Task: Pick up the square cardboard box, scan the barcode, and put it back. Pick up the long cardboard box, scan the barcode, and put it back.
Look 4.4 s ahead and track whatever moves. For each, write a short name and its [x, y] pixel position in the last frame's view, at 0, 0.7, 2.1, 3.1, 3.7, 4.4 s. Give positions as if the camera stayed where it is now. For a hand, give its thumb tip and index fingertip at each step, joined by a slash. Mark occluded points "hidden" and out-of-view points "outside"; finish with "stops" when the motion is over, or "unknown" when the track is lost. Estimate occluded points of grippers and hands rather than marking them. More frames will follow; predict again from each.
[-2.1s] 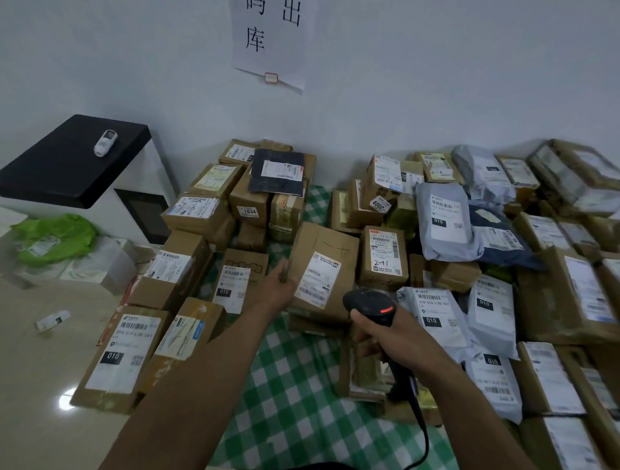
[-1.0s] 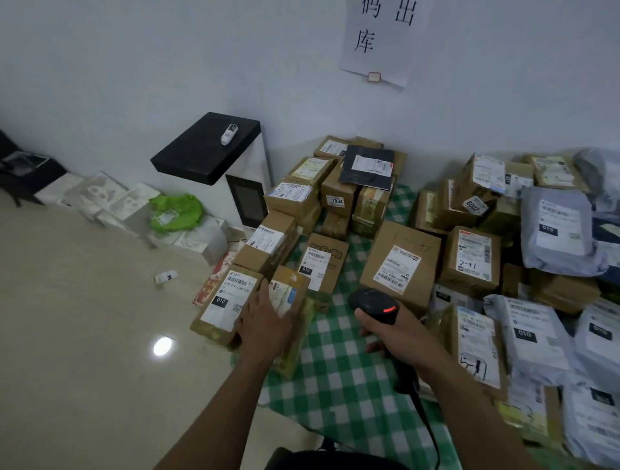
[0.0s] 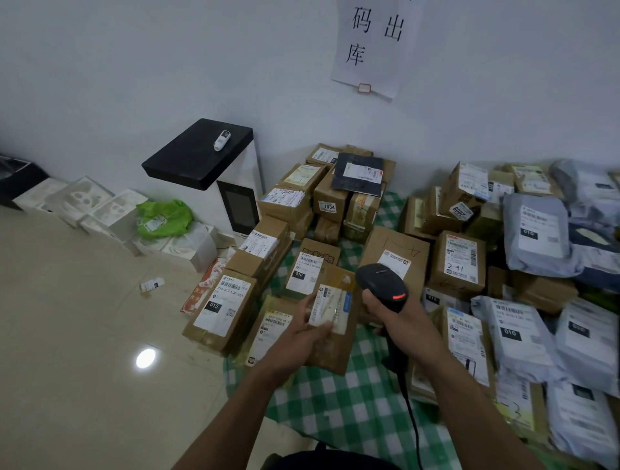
black barcode scanner: [383, 287] [403, 292] [384, 308] [407, 330] [364, 335] [369, 338]
small narrow taped cardboard box: [330, 316] [331, 283] [335, 282] [383, 369] [379, 380] [379, 380]
yellow-taped cardboard box: [268, 335] [268, 335] [268, 335] [268, 335] [289, 339] [314, 360]
left hand: [329, 322]/[319, 293] [329, 309]/[308, 271] [329, 307]/[314, 277] [374, 376]/[379, 372] [301, 358]/[256, 329] [312, 381]/[281, 354]
right hand: [365, 291]/[370, 274] [387, 300]/[389, 288] [366, 318]/[369, 297] [389, 335]/[394, 328] [348, 345]/[355, 328] [351, 347]/[355, 336]

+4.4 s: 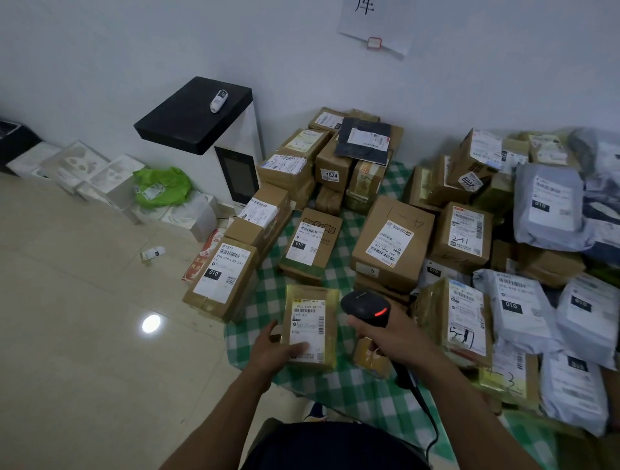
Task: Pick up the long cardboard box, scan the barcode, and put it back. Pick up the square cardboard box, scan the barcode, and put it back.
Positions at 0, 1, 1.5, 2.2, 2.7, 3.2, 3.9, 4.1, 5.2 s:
black barcode scanner: [367, 307] [388, 263] [379, 275] [380, 278] [388, 288] [388, 284] [366, 265] [357, 267] [365, 214]
yellow-taped cardboard box: [311, 328] [339, 278] [327, 249] [323, 252] [327, 319] [342, 319] [338, 336] stops
cardboard box with green stripe: [311, 244] [311, 244] [311, 244] [311, 244] [311, 244] [311, 244] [313, 220] [310, 222] [329, 198]
left hand: [309, 348]/[278, 322] [338, 328]/[308, 277] [343, 293]/[291, 237] [334, 297]/[288, 243] [309, 338]/[306, 300] [325, 331]/[335, 308] [325, 270]/[295, 253] [327, 272]/[296, 246] [319, 248]/[315, 201]
right hand: [349, 316]/[354, 305] [377, 271]/[378, 251] [363, 282]/[363, 266] [365, 285]/[364, 270] [371, 292]/[373, 280] [372, 288]/[373, 283] [347, 263]/[357, 265] [340, 265]/[349, 268] [345, 212]/[349, 216]

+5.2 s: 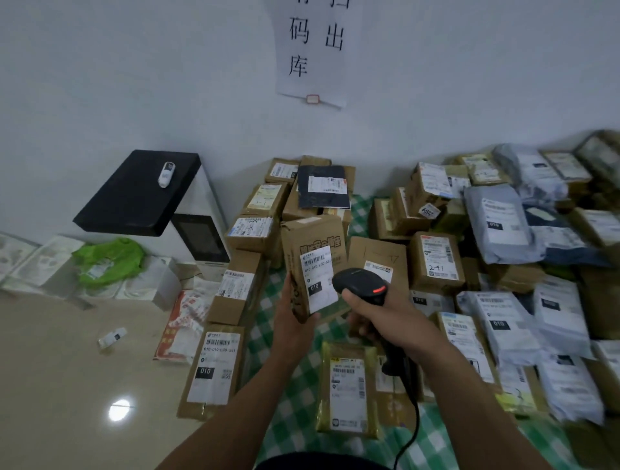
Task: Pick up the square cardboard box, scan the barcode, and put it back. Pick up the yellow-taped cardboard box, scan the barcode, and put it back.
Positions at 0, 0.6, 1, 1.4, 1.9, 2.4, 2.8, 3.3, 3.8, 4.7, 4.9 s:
black barcode scanner: [361, 286] [373, 278] [384, 276] [437, 291] [405, 326] [329, 355] [302, 356] [298, 343] [307, 329] [365, 334] [414, 348]
cardboard box with green stripe: [317, 268] [326, 259] [345, 257] [388, 265] [390, 271] stops
rectangular cardboard box with large 010 label: [213, 370] [213, 370] [213, 370] [213, 370] [213, 370] [224, 361] [234, 370] [251, 349] [275, 312] [334, 334] [381, 362]
left hand: [315, 316]/[301, 270] [326, 307]/[310, 263] [340, 306]/[324, 264] [376, 289]/[375, 271] [331, 331]/[324, 315] [237, 379]/[191, 369] [246, 387]/[220, 370] [246, 374]/[227, 344] [285, 339]/[243, 303] [327, 352]/[322, 323] [372, 369]/[366, 338]
right hand: [343, 290]/[345, 289] [353, 283]/[355, 275] [366, 280]/[367, 272] [419, 291]/[418, 287] [389, 337]/[392, 322] [317, 375]/[319, 361] [287, 375]/[290, 364] [281, 359]/[286, 343] [287, 340]/[290, 327] [344, 341]/[348, 330] [391, 356]/[395, 350]

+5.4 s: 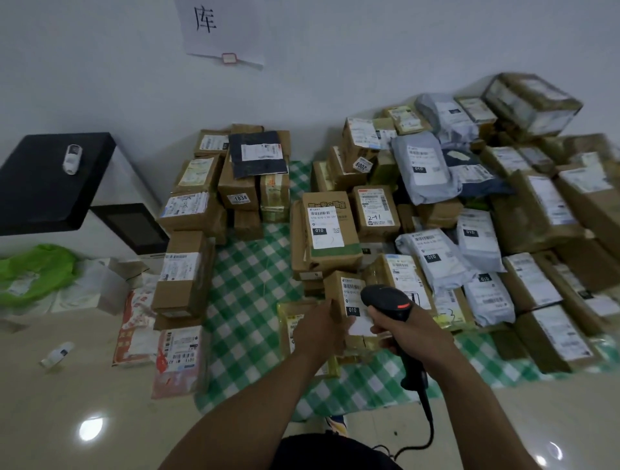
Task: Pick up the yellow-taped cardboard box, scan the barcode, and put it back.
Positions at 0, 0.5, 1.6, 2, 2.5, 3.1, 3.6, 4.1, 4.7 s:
black barcode scanner: [387, 302] [349, 315] [245, 331] [245, 334] [256, 304] [255, 303] [257, 306] [322, 293] [395, 290]
rectangular cardboard box with large 010 label: [351, 308] [329, 323] stops
pink box with white label: [180, 360] [180, 360] [190, 356] [208, 351] [228, 304] [218, 284] [220, 286] [286, 292] [357, 298]
left hand: [354, 314]/[343, 307] [308, 340]/[284, 304] [191, 375]/[165, 373] [214, 372]/[194, 347] [226, 336]/[184, 305] [233, 307]/[181, 285] [237, 310]/[183, 283] [280, 312]/[254, 279] [359, 302]/[340, 272]
right hand: [368, 309]/[370, 307] [332, 322]/[339, 313] [226, 348]/[236, 328] [227, 352]/[237, 332] [238, 321]/[245, 304] [237, 319]/[241, 301] [241, 323]/[243, 304] [303, 305]/[305, 299] [377, 299]/[379, 295]

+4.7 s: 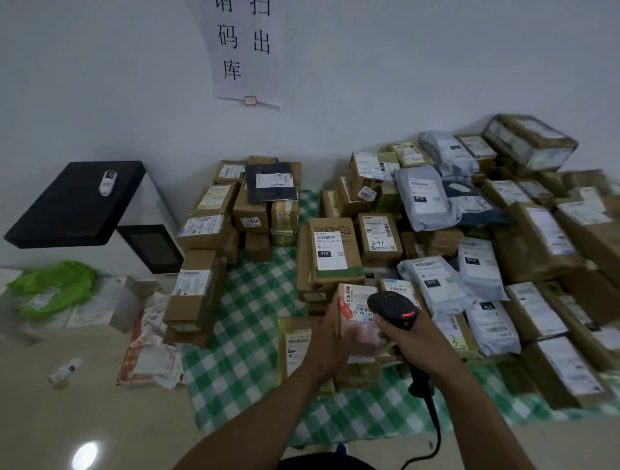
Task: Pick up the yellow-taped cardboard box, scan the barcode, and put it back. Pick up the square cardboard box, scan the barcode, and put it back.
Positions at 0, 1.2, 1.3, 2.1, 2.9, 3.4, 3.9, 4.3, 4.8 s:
black barcode scanner: [393, 309] [226, 289] [221, 288] [244, 259] [247, 251] [266, 257] [290, 276] [280, 277] [233, 275]
long cardboard box with label across it: [192, 287] [181, 281] [182, 281] [203, 252] [200, 239] [202, 242] [244, 254] [241, 255] [193, 250]
long flat cardboard box with lengthwise label: [188, 331] [188, 331] [188, 331] [188, 331] [188, 331] [188, 331] [188, 331] [188, 331] [187, 294]
left hand: [360, 322]/[342, 292] [197, 306]/[190, 292] [199, 311]/[193, 292] [218, 283]/[207, 247] [230, 276]/[216, 248] [238, 280]/[230, 263] [272, 282]/[269, 277] [266, 297]/[268, 281] [202, 331]/[185, 317]
right hand: [375, 317]/[378, 313] [208, 297]/[218, 291] [204, 294]/[215, 288] [228, 266]/[232, 262] [229, 252]/[235, 257] [248, 257]/[254, 258] [274, 282]/[278, 282] [264, 282]/[274, 277] [213, 280]/[233, 272]

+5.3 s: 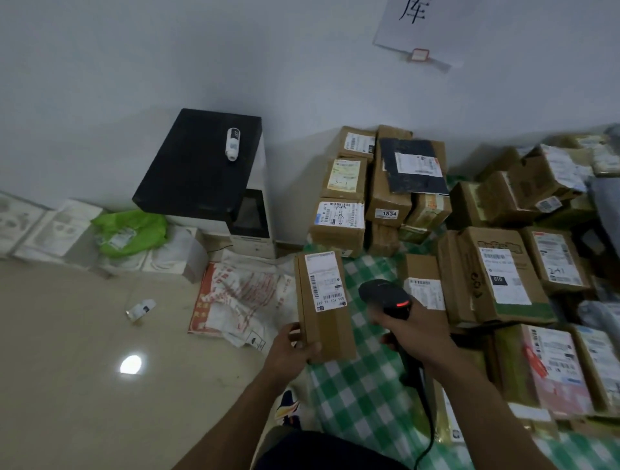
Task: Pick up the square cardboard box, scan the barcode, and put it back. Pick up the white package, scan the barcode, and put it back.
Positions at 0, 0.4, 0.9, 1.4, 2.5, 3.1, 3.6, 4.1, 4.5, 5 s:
black barcode scanner: [387, 299] [375, 299] [378, 303] [425, 301] [439, 273] [463, 255] [476, 255] [472, 277] [467, 279] [468, 280]
long flat cardboard box with lengthwise label: [325, 305] [313, 282] [317, 284] [358, 309] [392, 333] stops
small cardboard box with blue-marked label: [339, 222] [339, 222] [339, 222] [339, 222] [339, 222] [352, 228] [399, 241] [390, 235] [389, 239] [385, 244]
left hand: [320, 344]/[303, 325] [321, 331]/[297, 302] [328, 332]/[301, 301] [343, 354]/[330, 314] [351, 224]/[324, 223] [374, 244]/[328, 222] [411, 257]/[368, 214] [395, 258]/[357, 208] [394, 261]/[362, 209] [386, 267]/[357, 217]
right hand: [368, 303]/[378, 292] [357, 310]/[365, 298] [360, 313]/[366, 298] [406, 309]/[407, 300] [423, 279]/[420, 277] [443, 260]/[446, 250] [453, 260]/[457, 245] [448, 283]/[453, 267] [444, 288]/[446, 272] [447, 287]/[445, 272]

